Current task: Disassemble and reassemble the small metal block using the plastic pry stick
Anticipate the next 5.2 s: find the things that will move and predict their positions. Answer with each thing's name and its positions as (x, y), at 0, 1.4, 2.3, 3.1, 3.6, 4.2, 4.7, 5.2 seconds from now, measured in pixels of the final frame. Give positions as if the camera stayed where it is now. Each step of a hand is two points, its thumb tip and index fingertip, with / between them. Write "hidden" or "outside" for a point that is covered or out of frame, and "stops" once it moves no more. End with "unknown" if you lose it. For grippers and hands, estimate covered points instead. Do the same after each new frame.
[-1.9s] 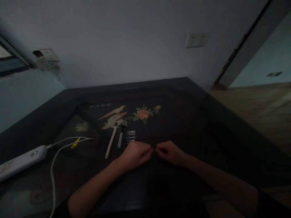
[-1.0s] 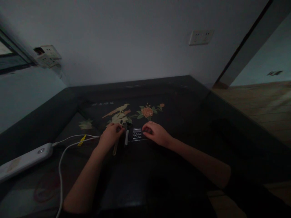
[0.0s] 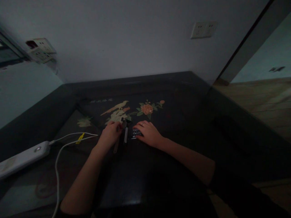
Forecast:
white plastic brush-like stick: (117, 142) (142, 156) (139, 153) stops
metal razor handle: (126, 133) (147, 150) (148, 150) (148, 155) (148, 155) (147, 150) (155, 146) (155, 144)
small dark razor blade cartridge: (128, 121) (149, 132) (148, 132) (148, 135) (148, 135) (149, 133) (144, 129) (142, 132)
clear plastic blade case: (137, 133) (156, 143) (159, 140) (161, 140) (161, 138) stops
left hand: (121, 129)/(122, 129) (144, 145)/(146, 146) (145, 142)/(142, 145) (147, 147)/(144, 152) (150, 146)/(144, 148) (147, 145)/(145, 150) (156, 141)/(154, 144) (154, 143)/(155, 145)
right hand: (137, 137)/(134, 129) (155, 151)/(149, 147) (159, 152)/(152, 144) (162, 151)/(156, 137) (161, 144)/(157, 138) (161, 139)/(158, 137) (158, 144)/(156, 130) (156, 155)/(151, 131)

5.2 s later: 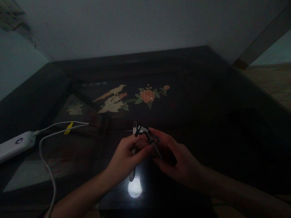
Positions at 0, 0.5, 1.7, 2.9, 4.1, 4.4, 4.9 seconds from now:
metal razor handle: (154, 147) (161, 150) (166, 142) (166, 143) (166, 143) (160, 148) (157, 150)
small dark razor blade cartridge: (138, 130) (137, 138) (145, 134) (146, 137) (149, 141) (147, 140) (150, 139)
left hand: (153, 145)/(154, 147) (153, 147)/(148, 152) (151, 145)/(149, 127) (151, 144)/(148, 130) (154, 149)/(151, 134) (151, 148)/(148, 132) (155, 148)/(153, 134)
right hand: (155, 160)/(149, 130) (159, 159)/(147, 132) (162, 147)/(155, 131) (164, 148)/(154, 133) (162, 139)/(160, 134) (155, 144)/(156, 123) (153, 146)/(158, 137)

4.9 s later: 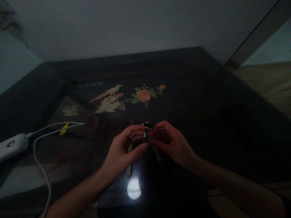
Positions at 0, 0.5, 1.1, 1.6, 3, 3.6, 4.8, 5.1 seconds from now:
white plastic brush-like stick: (130, 150) (130, 150) (130, 150) (130, 150) (130, 150) (126, 154) (160, 120) (150, 138)
metal razor handle: (153, 146) (143, 142) (141, 141) (142, 142) (143, 132) stops
small dark razor blade cartridge: (145, 136) (144, 130) (145, 133) (144, 133) (124, 115) (123, 113) (133, 127) (134, 130)
left hand: (150, 143)/(148, 130) (145, 135)/(143, 126) (143, 140)/(144, 128) (141, 139)/(142, 127) (128, 119)/(125, 112) (126, 117)/(123, 110) (135, 135)/(139, 119) (135, 142)/(140, 121)
right hand: (148, 142)/(153, 133) (147, 159)/(137, 152) (144, 158)/(138, 149) (142, 161)/(137, 150) (123, 146)/(124, 144) (127, 142)/(125, 138) (167, 131)/(158, 122) (165, 146)/(150, 135)

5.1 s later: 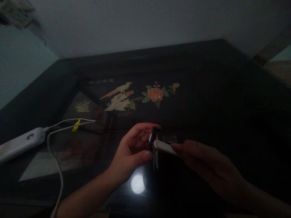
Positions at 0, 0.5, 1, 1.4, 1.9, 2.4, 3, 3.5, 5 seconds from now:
white plastic brush-like stick: (174, 151) (176, 144) (172, 162) (173, 146) (171, 159) (174, 139) (174, 140) (172, 141) (174, 142)
small dark razor blade cartridge: (152, 139) (154, 148) (155, 144) (154, 146) (158, 141) stops
left hand: (155, 155)/(158, 127) (160, 167)/(158, 135) (159, 162)/(160, 134) (159, 157)/(159, 133) (162, 157)/(162, 133) (160, 151)/(159, 130) (159, 151)/(158, 130) (163, 153)/(160, 133) (160, 149)/(163, 132)
right hand: (185, 159)/(171, 146) (184, 152)/(171, 139) (183, 161)/(169, 152) (184, 155)/(170, 142) (180, 159)/(167, 148) (181, 150)/(170, 135) (178, 152)/(169, 136) (177, 150)/(167, 133) (179, 152)/(169, 135)

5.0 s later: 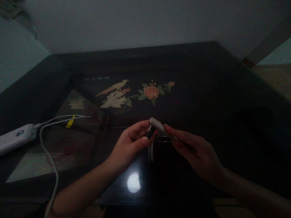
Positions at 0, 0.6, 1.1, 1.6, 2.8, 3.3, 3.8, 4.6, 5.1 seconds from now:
white plastic brush-like stick: (167, 132) (168, 129) (164, 142) (165, 137) (166, 134) (165, 141) (167, 147) (170, 135) (166, 150)
left hand: (154, 138)/(157, 124) (154, 138)/(156, 122) (155, 138)/(155, 121) (155, 138)/(155, 121) (154, 145)/(153, 124) stops
right hand: (173, 143)/(163, 127) (173, 142)/(164, 125) (171, 149)/(159, 134) (170, 149)/(160, 131) (170, 147)/(162, 129) (171, 149)/(160, 133) (170, 149)/(161, 147) (170, 144)/(161, 143) (169, 151)/(160, 151)

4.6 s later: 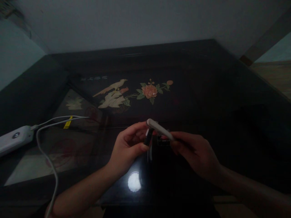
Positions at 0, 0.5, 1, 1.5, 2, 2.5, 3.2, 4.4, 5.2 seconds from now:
white plastic brush-like stick: (168, 134) (165, 150) (169, 139) (168, 139) (167, 147) (170, 135) (170, 135) (170, 136) (165, 153)
left hand: (152, 145)/(151, 124) (153, 145)/(154, 124) (153, 148)/(152, 125) (153, 149)/(152, 124) (154, 149)/(154, 125) (154, 150)/(152, 125) (154, 152)/(152, 126) (152, 152)/(152, 126) (153, 149)/(152, 125)
right hand: (169, 143)/(160, 143) (167, 150)/(158, 150) (169, 146)/(160, 146) (169, 146)/(161, 145) (168, 150)/(159, 150) (170, 143)/(162, 144) (170, 144)/(162, 144) (170, 144)/(163, 146) (167, 154)/(160, 156)

